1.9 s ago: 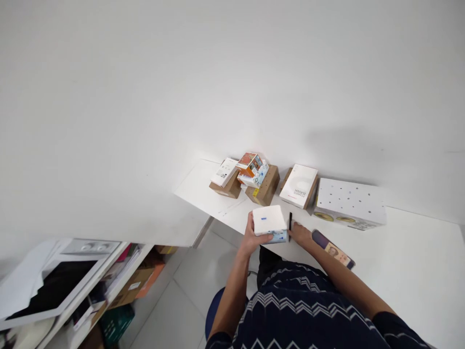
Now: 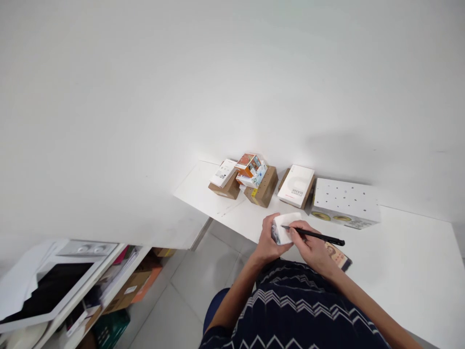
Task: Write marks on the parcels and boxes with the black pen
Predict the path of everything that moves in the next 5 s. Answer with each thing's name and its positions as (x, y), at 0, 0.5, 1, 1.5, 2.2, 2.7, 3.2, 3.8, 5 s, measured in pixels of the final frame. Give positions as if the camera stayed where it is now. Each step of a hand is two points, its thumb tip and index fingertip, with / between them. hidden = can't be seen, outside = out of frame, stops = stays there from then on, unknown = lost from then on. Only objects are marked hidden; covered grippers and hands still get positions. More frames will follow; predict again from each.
blue and white tissue pack: (286, 228) (272, 219) (271, 218) (270, 218) (270, 214) (275, 213) (275, 212) (266, 216) (299, 169)
black pen: (313, 235) (309, 222) (300, 222) stops
smartphone with portrait case: (336, 256) (336, 256) (336, 256) (320, 249) (296, 262) (286, 264) (300, 255) (312, 247) (343, 294)
left hand: (294, 245)/(278, 216) (277, 231)/(261, 210) (277, 231)/(260, 210) (276, 229)/(259, 209) (278, 228)/(261, 208) (279, 241)/(271, 213) (283, 240)/(270, 213) (272, 225)/(254, 208) (298, 199)/(302, 185)
right hand: (291, 230)/(288, 231) (298, 222)/(301, 232) (305, 236)/(307, 234) (315, 249)/(315, 233) (306, 236)/(281, 242) (295, 236)/(276, 232) unknown

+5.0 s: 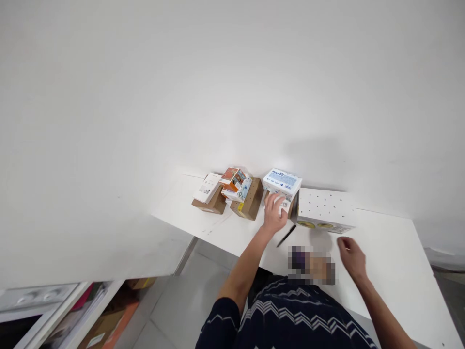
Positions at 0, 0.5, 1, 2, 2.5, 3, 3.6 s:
white avocado-print Super Meal box: (326, 210) (330, 212) (380, 254) (269, 235) (257, 248) (250, 244) (254, 237)
left hand: (284, 212)/(286, 198) (319, 229)/(304, 208) (361, 275)/(382, 258) (214, 233)/(226, 213) (200, 220)/(207, 208) (197, 222)/(203, 215) (202, 225)/(207, 218)
right hand: (339, 240)/(338, 239) (356, 219)/(351, 221) (387, 249)/(376, 233) (297, 247)/(285, 238) (298, 250)/(281, 241) (292, 247)/(281, 256) (291, 241)/(286, 228)

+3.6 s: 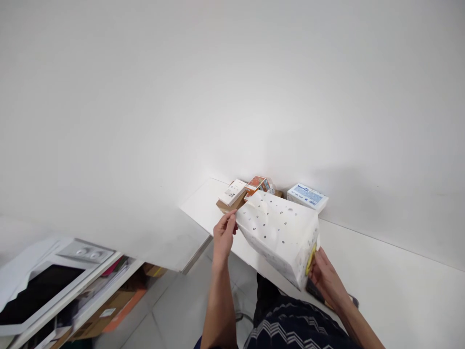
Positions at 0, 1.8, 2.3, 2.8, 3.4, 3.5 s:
white avocado-print Super Meal box: (278, 237) (273, 228) (272, 227) (274, 227) (269, 235) (270, 237)
left hand: (234, 215)/(237, 212) (223, 214)/(226, 205) unknown
right hand: (314, 251)/(308, 240) (310, 235)/(317, 213) (308, 242)/(315, 223) (304, 245)/(310, 225) (302, 241)/(297, 234) (301, 241)/(295, 235)

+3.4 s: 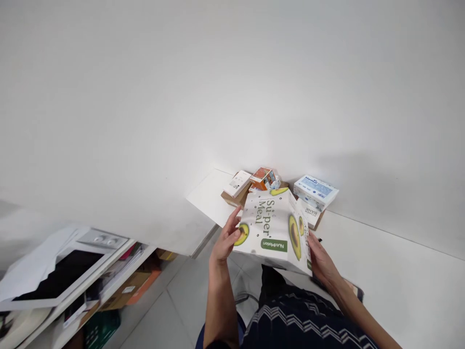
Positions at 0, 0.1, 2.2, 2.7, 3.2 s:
black pen: (319, 240) (319, 240) (308, 244) (378, 255) (313, 246)
white avocado-print Super Meal box: (272, 229) (273, 231) hidden hidden (286, 266)
right hand: (307, 236)/(302, 227) (307, 236)/(300, 229) (316, 250)/(311, 245) (363, 262)/(351, 241) (288, 238)/(288, 235)

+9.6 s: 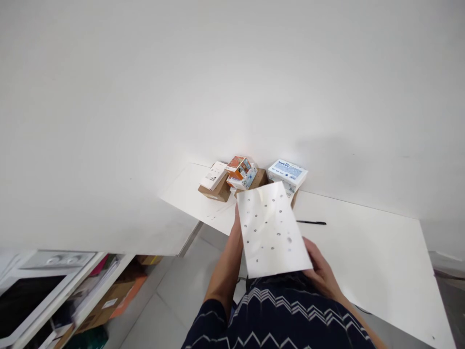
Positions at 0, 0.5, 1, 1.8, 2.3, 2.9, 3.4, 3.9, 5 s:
blue and white tissue pack: (287, 174) (287, 174) (287, 174) (286, 173) (287, 196) (270, 222) (270, 221) (269, 229) (259, 235)
white avocado-print Super Meal box: (272, 230) (366, 228) (335, 203) stops
right hand: (299, 263)/(297, 239) (392, 236)/(388, 230) (370, 201)/(360, 205) (301, 181)/(303, 174) (308, 208)/(315, 190) (277, 226)/(261, 225) (285, 222)/(268, 219) (279, 226)/(277, 221) (283, 227)/(285, 235)

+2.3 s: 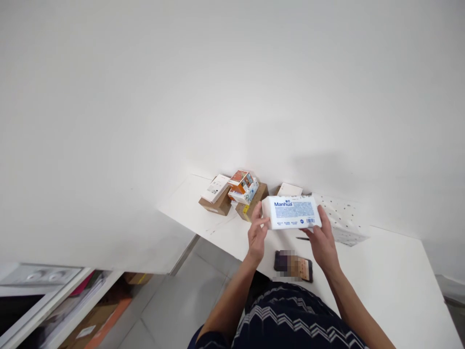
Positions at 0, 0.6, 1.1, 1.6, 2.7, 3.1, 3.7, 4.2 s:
blue and white tissue pack: (292, 212) (275, 238) (274, 238) (273, 246) (263, 252) (261, 245) (256, 248) (261, 247)
black pen: (304, 238) (304, 238) (304, 238) (304, 238) (304, 238) (306, 244) (300, 254) (305, 263)
left hand: (265, 228)/(270, 220) (285, 261)/(257, 234) (276, 262)/(254, 235) (271, 268)/(262, 234) (259, 261)/(260, 239) (249, 244)/(258, 241) (247, 243)/(253, 240) (250, 244)/(259, 239)
right hand: (314, 225)/(319, 207) (282, 243)/(265, 242) (290, 240)/(273, 235) (284, 244)/(281, 238) (287, 244)/(289, 253) (313, 249)/(306, 245) (301, 244)/(299, 234) (300, 243)/(298, 241)

